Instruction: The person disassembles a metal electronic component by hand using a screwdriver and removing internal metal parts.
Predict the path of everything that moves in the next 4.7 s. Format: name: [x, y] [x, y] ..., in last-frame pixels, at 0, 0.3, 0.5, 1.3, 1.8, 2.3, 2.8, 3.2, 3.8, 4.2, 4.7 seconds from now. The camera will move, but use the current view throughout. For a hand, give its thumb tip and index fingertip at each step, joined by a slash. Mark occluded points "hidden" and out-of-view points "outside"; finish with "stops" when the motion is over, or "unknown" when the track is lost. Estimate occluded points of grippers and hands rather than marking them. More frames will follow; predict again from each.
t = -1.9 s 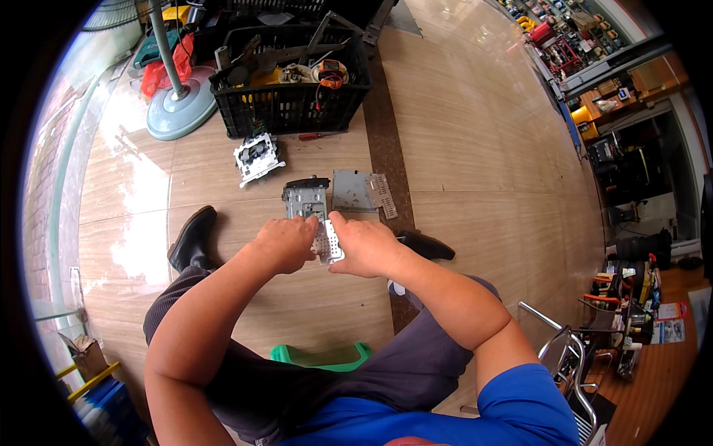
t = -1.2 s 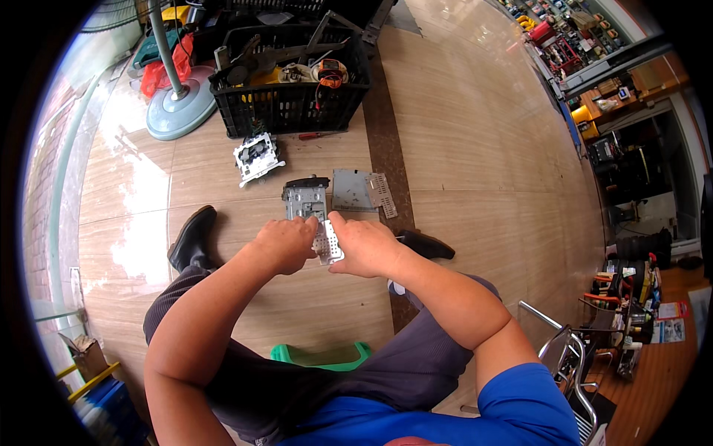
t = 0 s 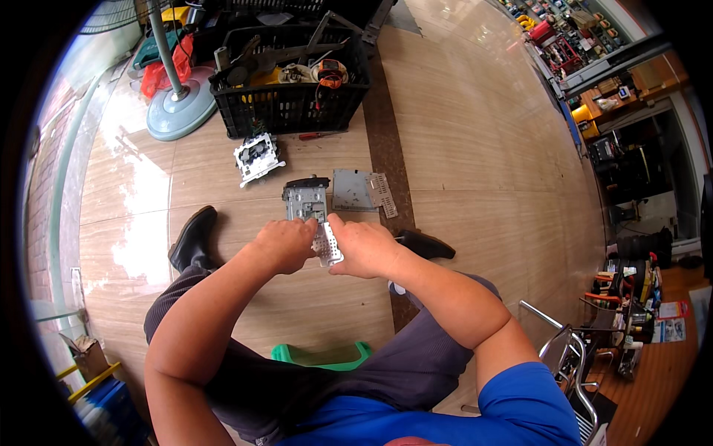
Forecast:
perforated silver metal plate: [326, 244] [326, 245] [325, 245] [327, 245] [331, 237] [333, 183] [331, 166] [323, 179] [306, 191] [313, 192] [319, 200]
left hand: [310, 254]/[305, 232] [313, 259]/[305, 232] [312, 261]/[305, 233] [313, 258]/[311, 228] [316, 244]/[312, 221] [283, 210]/[276, 195] [307, 196]/[301, 186] [328, 202]/[332, 200] [314, 214]/[311, 208] [323, 217]/[308, 197] [335, 225]/[310, 193]
right hand: [336, 270]/[339, 228] [336, 270]/[339, 228] [336, 270]/[339, 228] [334, 270]/[338, 228] [338, 262]/[344, 219] [339, 212]/[358, 175] [327, 201]/[356, 159] [325, 210]/[351, 163] [319, 215]/[328, 183] [333, 207]/[340, 197] [338, 216]/[345, 207]

